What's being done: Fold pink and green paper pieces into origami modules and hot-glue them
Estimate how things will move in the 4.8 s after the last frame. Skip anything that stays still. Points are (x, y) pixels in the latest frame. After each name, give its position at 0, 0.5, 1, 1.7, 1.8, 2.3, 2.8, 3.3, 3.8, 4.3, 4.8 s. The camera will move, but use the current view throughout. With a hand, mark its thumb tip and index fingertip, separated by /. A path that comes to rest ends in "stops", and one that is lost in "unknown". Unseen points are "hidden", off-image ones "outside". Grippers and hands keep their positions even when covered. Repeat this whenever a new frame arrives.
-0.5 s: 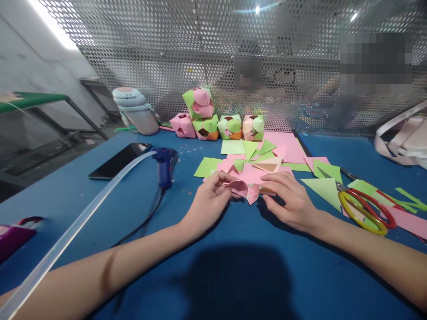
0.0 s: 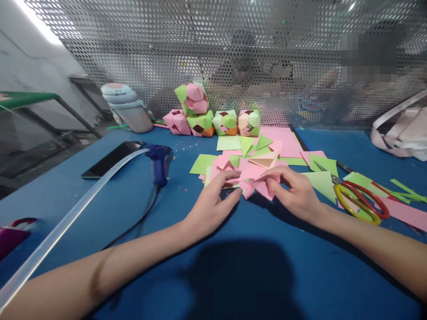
small pink paper cone module: (264, 186) (266, 174) (264, 201) (262, 201) (261, 199) (256, 202) (256, 198) (258, 202) (257, 198) (258, 197) (241, 175)
green and pink paper cone module: (247, 188) (246, 189) (231, 195) (229, 199) (232, 196) (236, 192) (239, 192) (243, 197) (242, 195) (242, 196) (227, 175)
left hand: (241, 189)/(242, 176) (248, 196)/(257, 177) (229, 199)/(235, 194) (226, 205)/(238, 194) (228, 203)/(240, 189) (233, 200)/(243, 183) (237, 203)/(243, 181) (241, 209)/(248, 184) (240, 205)/(244, 182) (243, 207)/(244, 183) (232, 181)/(228, 162)
right hand: (270, 180)/(264, 179) (272, 172)/(266, 166) (267, 206)/(260, 191) (265, 210)/(260, 192) (265, 209)/(259, 190) (267, 212)/(257, 198) (270, 209)/(257, 193) (269, 210)/(255, 191) (264, 215)/(259, 186) (265, 209)/(258, 185) (265, 203)/(260, 178)

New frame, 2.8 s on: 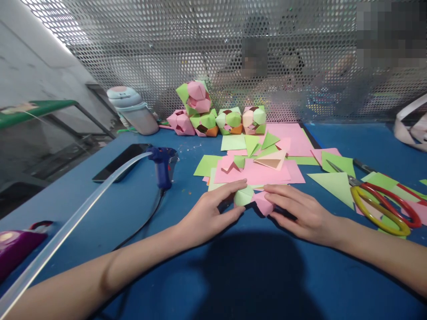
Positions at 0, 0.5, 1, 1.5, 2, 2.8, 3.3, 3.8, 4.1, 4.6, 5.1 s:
small pink paper cone module: (263, 204) (264, 208) (264, 203) (264, 202) (246, 177) stops
green and pink paper cone module: (244, 196) (248, 202) (247, 199) (248, 200) (232, 178) (229, 181) stops
creased pink paper square: (284, 145) (284, 145) (284, 145) (284, 145) (284, 145) (284, 145) (284, 145) (287, 144) (309, 139) (270, 224) (271, 218)
left hand: (242, 208)/(248, 184) (247, 215)/(253, 188) (245, 211)/(249, 185) (248, 213)/(250, 187) (237, 185)/(232, 164) (243, 218)/(254, 216) (242, 227)/(245, 230) (245, 227)/(256, 224) (245, 225)/(257, 223) (266, 214)/(265, 206) (267, 219)/(261, 197)
right hand: (278, 215)/(264, 198) (277, 217)/(261, 197) (272, 223)/(265, 191) (273, 216)/(264, 190) (273, 208)/(267, 181) (276, 205)/(264, 201) (275, 191)/(275, 195) (284, 134)/(286, 131) (312, 126)/(308, 126) (289, 249)/(275, 235) (287, 214)/(292, 215)

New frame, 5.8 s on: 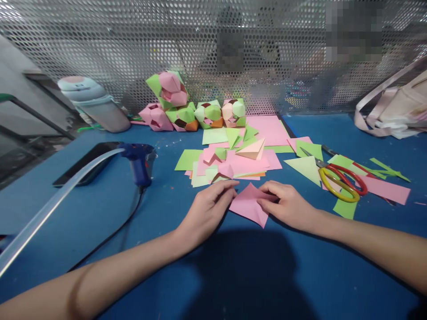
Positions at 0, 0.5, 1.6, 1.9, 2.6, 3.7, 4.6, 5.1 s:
creased pink paper square: (251, 204) (251, 203) (268, 191) (270, 189) (273, 219) (210, 301) (182, 224) (242, 231)
left hand: (234, 191)/(240, 186) (226, 184)/(227, 194) (256, 179)/(255, 178) (249, 174)/(252, 174) (245, 170)/(246, 183) (224, 144)/(221, 167) (201, 139)/(210, 145) (228, 186)/(229, 193)
right hand: (262, 200)/(262, 201) (261, 202)/(261, 201) (277, 192)/(277, 193) (277, 191)/(278, 191) (274, 199)/(262, 201) (211, 280)/(202, 281) (187, 210)/(185, 214) (247, 227)/(244, 232)

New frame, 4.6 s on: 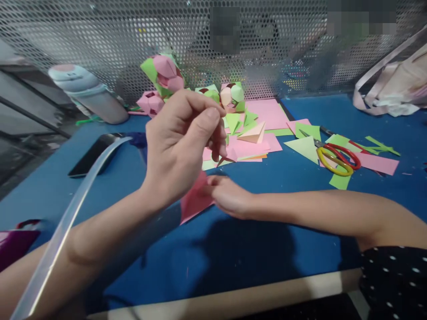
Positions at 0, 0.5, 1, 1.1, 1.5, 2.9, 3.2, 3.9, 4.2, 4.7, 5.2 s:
creased pink paper square: (197, 198) (251, 200) (224, 183) (220, 189) (213, 184) (258, 180) (260, 179) stops
left hand: (215, 114)/(224, 119) (235, 163)/(236, 170) (221, 177)/(223, 177) (215, 175)/(216, 176) (208, 170)/(209, 171) (262, 158)/(263, 160) (260, 161)/(262, 162) (259, 160)/(262, 161) (261, 158)/(258, 162) (259, 159)/(256, 161) (259, 161)/(257, 161)
right hand: (200, 188)/(198, 191) (254, 198)/(251, 202) (225, 180)/(232, 186) (218, 186)/(222, 191) (262, 198)/(257, 168) (302, 181)/(304, 166) (270, 166)/(279, 145) (276, 156)/(268, 145) (279, 178)/(281, 158) (283, 175)/(279, 150) (275, 171)/(275, 145)

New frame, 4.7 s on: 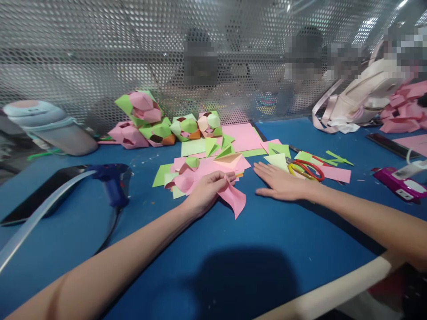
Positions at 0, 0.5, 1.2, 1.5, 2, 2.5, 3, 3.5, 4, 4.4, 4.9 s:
creased pink paper square: (234, 198) (233, 198) (227, 198) (226, 193) (215, 188) (220, 194) (220, 193) (229, 206) (230, 207) (240, 195) (245, 189)
left hand: (232, 180)/(230, 183) (232, 182)/(231, 183) (229, 181)/(231, 182) (227, 175)/(229, 177) (218, 167)/(220, 172) (222, 173)/(222, 177) (221, 175)/(222, 179) (233, 185)/(232, 189) (234, 184)/(233, 190) (236, 183)/(235, 184) (230, 184)/(234, 179)
right hand: (258, 193)/(254, 169) (250, 190)/(249, 165) (283, 275)/(260, 225) (291, 236)/(277, 206) (269, 242)/(254, 206) (257, 261)/(241, 219) (241, 235)/(235, 199) (257, 187)/(259, 168) (295, 214)/(280, 189) (254, 184)/(248, 173) (247, 183)/(249, 187)

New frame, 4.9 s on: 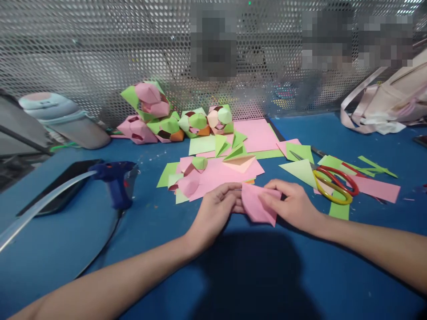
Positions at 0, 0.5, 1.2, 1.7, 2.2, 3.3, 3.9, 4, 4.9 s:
creased pink paper square: (259, 204) (261, 223) (260, 218) (266, 227) (267, 223) (251, 210) (255, 216) (259, 212) (261, 222)
left hand: (240, 195)/(246, 189) (234, 187)/(233, 192) (266, 238)/(283, 280) (248, 207)/(249, 211) (258, 231)/(261, 218) (239, 211)/(241, 197) (244, 217)/(249, 195) (244, 216)/(248, 193) (243, 220)/(256, 207)
right hand: (262, 197)/(263, 201) (265, 200)/(260, 197) (278, 252)/(273, 254) unknown

